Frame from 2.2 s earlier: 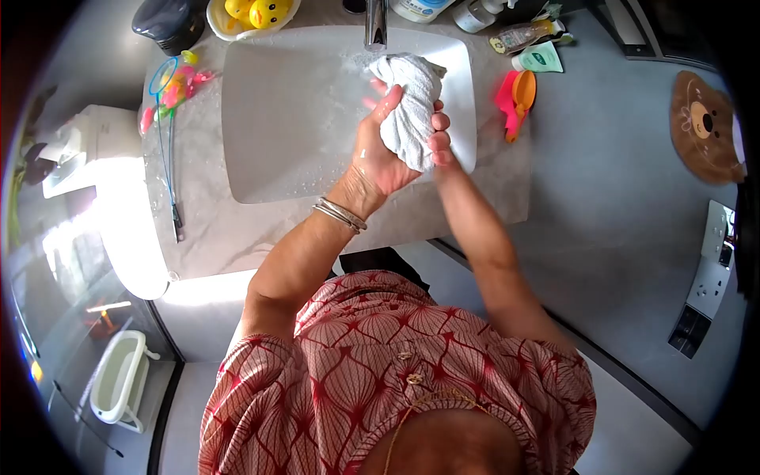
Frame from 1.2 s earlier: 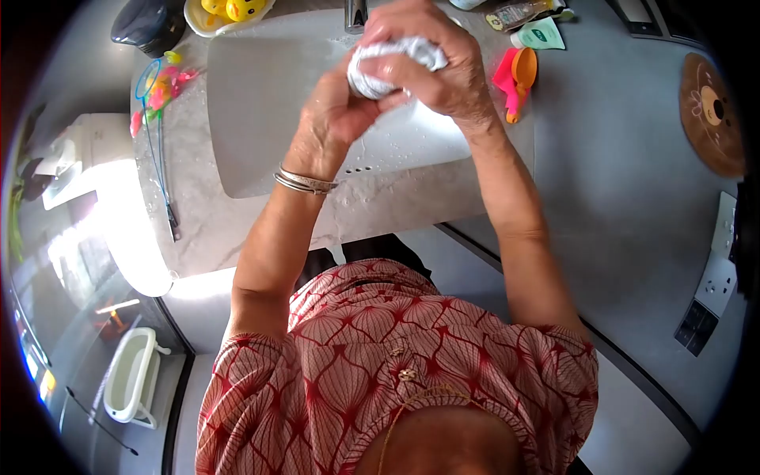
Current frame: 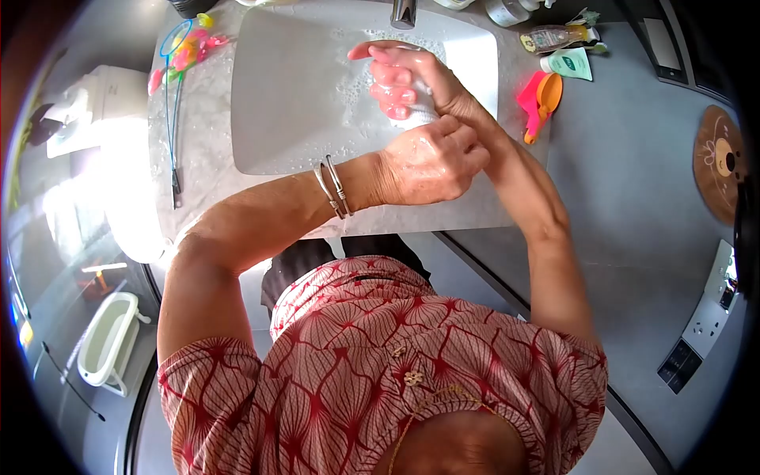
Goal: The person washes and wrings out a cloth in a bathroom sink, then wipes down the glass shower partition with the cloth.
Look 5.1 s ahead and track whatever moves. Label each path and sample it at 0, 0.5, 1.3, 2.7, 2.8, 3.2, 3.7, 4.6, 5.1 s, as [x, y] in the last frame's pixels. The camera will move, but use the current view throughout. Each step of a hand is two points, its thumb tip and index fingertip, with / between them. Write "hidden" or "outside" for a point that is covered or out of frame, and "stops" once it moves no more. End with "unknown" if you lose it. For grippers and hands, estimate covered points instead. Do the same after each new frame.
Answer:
white cloth: [419, 107] [405, 114] [398, 114] [84, 267] [87, 267] [102, 293] [150, 287] [148, 322] [152, 319]
left hand: [445, 175]/[446, 169] [423, 167]/[422, 161] [376, 87]/[389, 87] [59, 270]/[53, 269] [59, 272]/[54, 271] [71, 298]/[66, 294] [115, 288]/[111, 280] [118, 333]/[113, 324] [125, 331]/[120, 325]
right hand: [380, 51]/[354, 63] [357, 84]/[348, 95] [425, 93]/[419, 68] [158, 105]/[197, 59] [180, 81]/[217, 50] [306, 105]/[308, 99] [414, 94]/[411, 94] [426, 52]/[426, 46] [426, 66]/[425, 63]

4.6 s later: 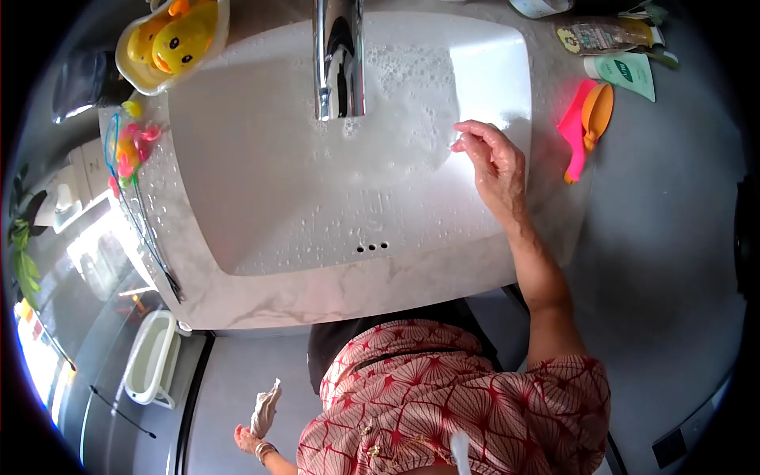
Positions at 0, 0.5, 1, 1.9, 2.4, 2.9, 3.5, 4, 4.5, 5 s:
white cloth: [265, 410] [265, 403] [248, 345] [164, 443] [134, 407] [106, 402] [84, 424] hidden hidden hidden
left hand: [243, 430]/[235, 424] [246, 423]/[240, 419] [231, 365]/[227, 356] [169, 442]/[169, 436] [126, 406]/[125, 398] [109, 412]/[104, 404] [103, 420]/[101, 417] unknown
right hand: [465, 136]/[463, 127] [467, 145]/[463, 137] [359, 282]/[349, 277] [155, 447]/[156, 441] [127, 402]/[125, 396] [106, 405]/[106, 399] [89, 427]/[87, 428] unknown

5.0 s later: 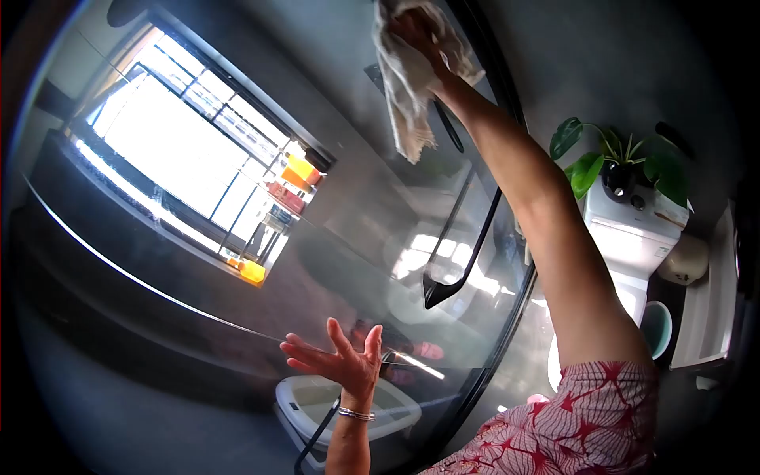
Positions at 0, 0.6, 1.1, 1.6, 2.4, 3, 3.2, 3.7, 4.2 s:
white cloth: [413, 69] [311, 154] [211, 43] [328, 117] [458, 225] [316, 234] [417, 232] [461, 297] [498, 191]
left hand: [378, 328]/[326, 316] [384, 331]/[332, 319] [383, 301]/[339, 290] [390, 286]/[352, 272] [376, 323]/[331, 311] [381, 337]/[319, 339] [370, 337]/[321, 334] [373, 337]/[329, 326] [378, 307]/[340, 307]
right hand: [381, 49]/[379, 23] [249, 249]/[246, 197] [328, 71]/[324, 47] [459, 75]/[463, 61] [429, 236]/[436, 205] [273, 263]/[274, 234] [377, 231]/[388, 190] [450, 294]/[463, 272] [485, 173]/[499, 156]

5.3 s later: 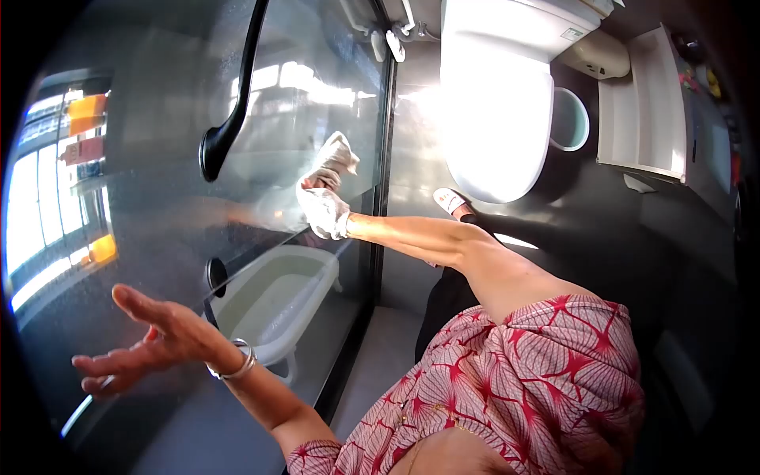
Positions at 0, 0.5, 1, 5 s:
white cloth: [325, 184] [161, 366] outside [248, 279]
left hand: [119, 279]/[80, 337] [205, 454]/[164, 452] [287, 461]/outside [272, 417]/[274, 400]
right hand: [293, 261]/[276, 256] [193, 396]/[149, 386] outside [210, 264]/[183, 251]

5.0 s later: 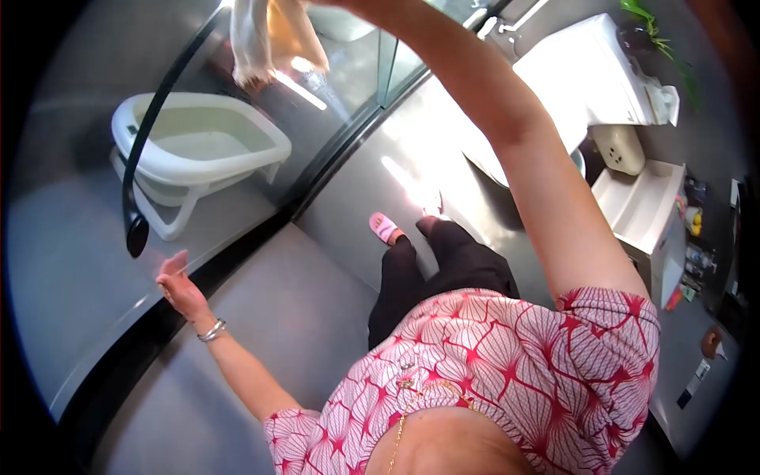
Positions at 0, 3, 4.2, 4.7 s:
white cloth: [273, 36] [303, 194] [362, 123] [373, 115]
left hand: [157, 282]/[170, 260] [249, 228]/[248, 209] [244, 200]/[241, 196] [224, 212]/[225, 202]
right hand: outside [288, 198]/[283, 199] [355, 106]/[358, 104] [361, 111]/[364, 112]

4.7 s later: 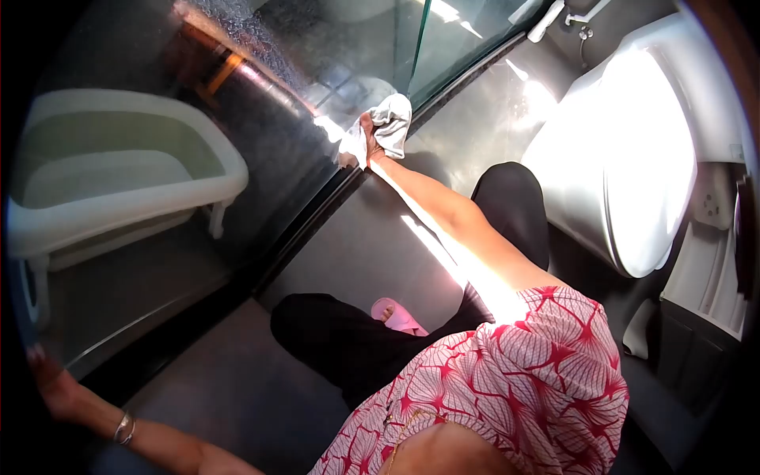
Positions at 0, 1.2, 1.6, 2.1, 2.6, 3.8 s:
white cloth: [380, 128] [93, 191] [351, 193] hidden [98, 371] hidden

